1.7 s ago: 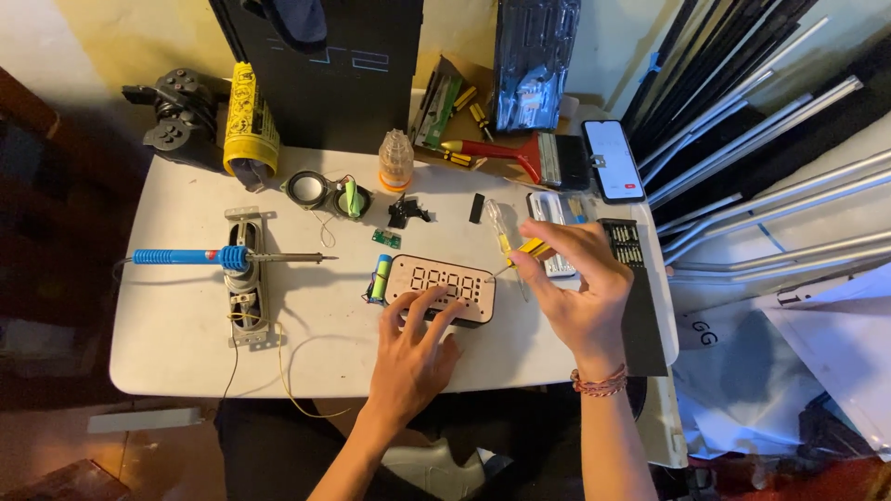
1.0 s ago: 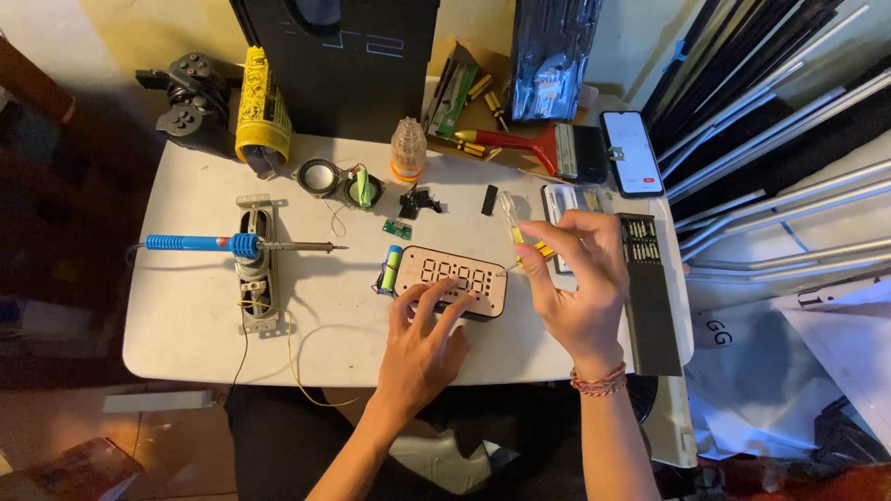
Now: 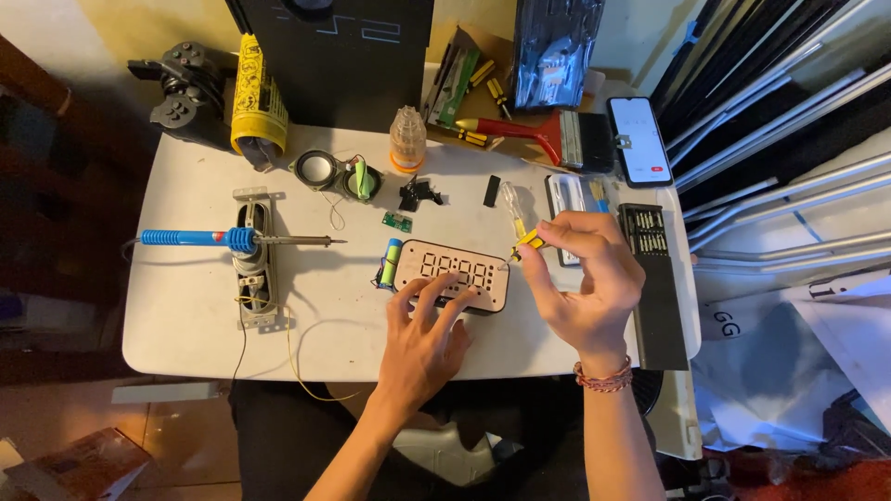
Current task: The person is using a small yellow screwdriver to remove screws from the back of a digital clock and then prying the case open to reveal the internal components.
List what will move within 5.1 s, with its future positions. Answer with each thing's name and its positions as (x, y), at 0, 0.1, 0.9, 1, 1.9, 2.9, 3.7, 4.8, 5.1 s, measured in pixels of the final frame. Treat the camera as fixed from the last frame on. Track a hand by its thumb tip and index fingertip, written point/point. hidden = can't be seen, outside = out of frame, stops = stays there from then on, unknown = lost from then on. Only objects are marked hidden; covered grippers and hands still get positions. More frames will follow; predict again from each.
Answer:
yellow and black screwdriver: (528, 244) (529, 245) (533, 245) (532, 242) (524, 241) (534, 243) (527, 244) (545, 239) (537, 240)
right hand: (523, 241)/(540, 232) (521, 239)/(545, 231) (520, 236)/(548, 221) (522, 235)/(544, 221) (539, 234)/(520, 217) (525, 230)/(533, 215) (514, 243)/(539, 227) (529, 238)/(556, 222) (546, 241)/(544, 215)

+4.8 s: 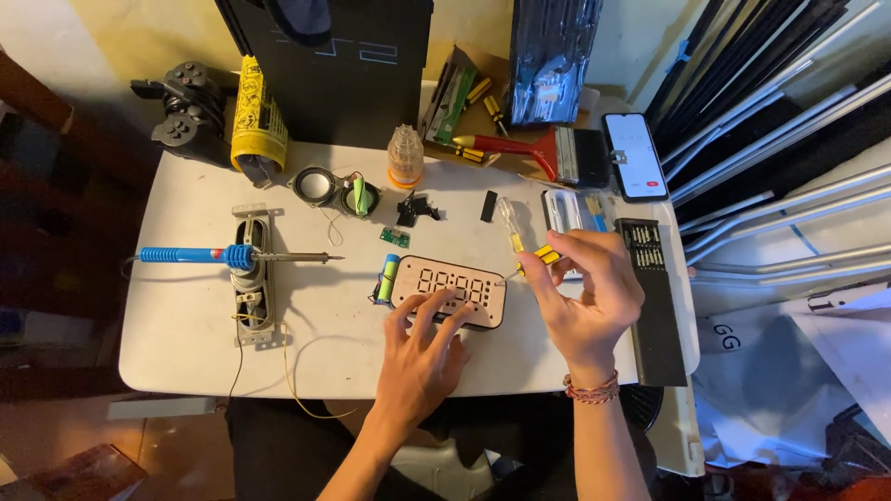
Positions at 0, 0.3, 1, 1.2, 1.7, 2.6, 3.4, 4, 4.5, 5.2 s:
right hand: (525, 256)/(551, 241) (541, 260)/(538, 234) (521, 265)/(535, 245) (523, 255)/(538, 234) (519, 251)/(552, 229) (517, 253)/(544, 230) (506, 262)/(552, 233) (531, 260)/(565, 239) (516, 263)/(540, 235) (545, 261)/(544, 229)

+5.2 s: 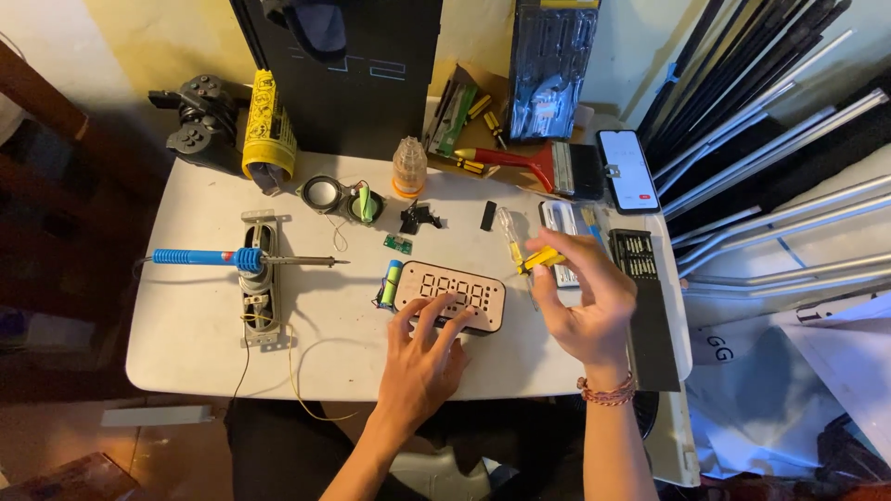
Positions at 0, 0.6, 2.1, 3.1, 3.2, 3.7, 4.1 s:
yellow and black screwdriver: (536, 260) (513, 263) (481, 274) stops
right hand: (543, 263)/(543, 233) (509, 273)/(512, 277) (497, 300)/(503, 297) (499, 298)/(502, 300) (500, 296)/(502, 299) (503, 293)/(507, 295) (495, 293)/(502, 295)

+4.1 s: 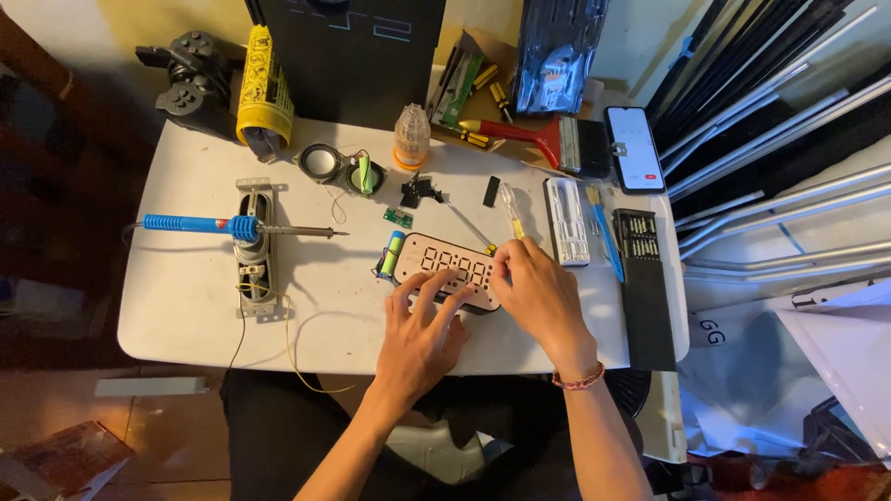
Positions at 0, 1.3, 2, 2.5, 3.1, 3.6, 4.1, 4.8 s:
left hand: (452, 321)/(471, 292) (453, 309)/(469, 292) (452, 310)/(468, 290) (452, 312)/(468, 292) (454, 312)/(467, 289) (433, 299)/(414, 270) (430, 296)/(404, 260) (430, 302)/(421, 266)
right hand: (497, 270)/(504, 272) (497, 270)/(494, 262) (496, 275)/(494, 271) (500, 266)/(497, 268) (474, 312)/(487, 249) (471, 298)/(480, 239) (471, 298)/(488, 234) (522, 245)/(503, 240)

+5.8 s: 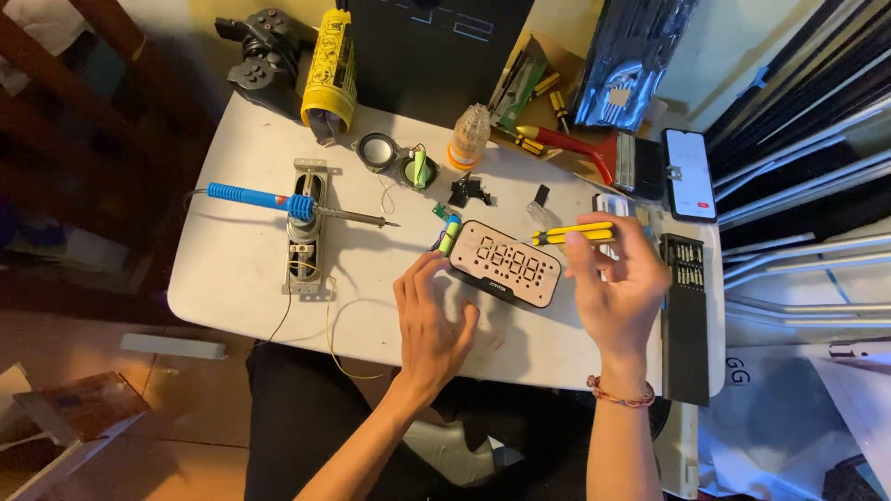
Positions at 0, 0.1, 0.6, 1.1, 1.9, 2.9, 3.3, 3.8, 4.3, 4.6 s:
yellow and black screwdriver: (561, 235) (535, 238) (455, 231) (409, 235) (415, 238) (451, 252) (476, 248) (463, 245) (448, 248) (471, 237)
right hand: (572, 237)/(582, 224) (549, 233)/(557, 223) (510, 233)/(523, 224) (481, 235)/(484, 204) (491, 226)/(491, 205) (491, 222)/(505, 211) (492, 221)/(506, 215) (486, 223)/(498, 211) (482, 221)/(491, 215) (500, 218)/(512, 204)

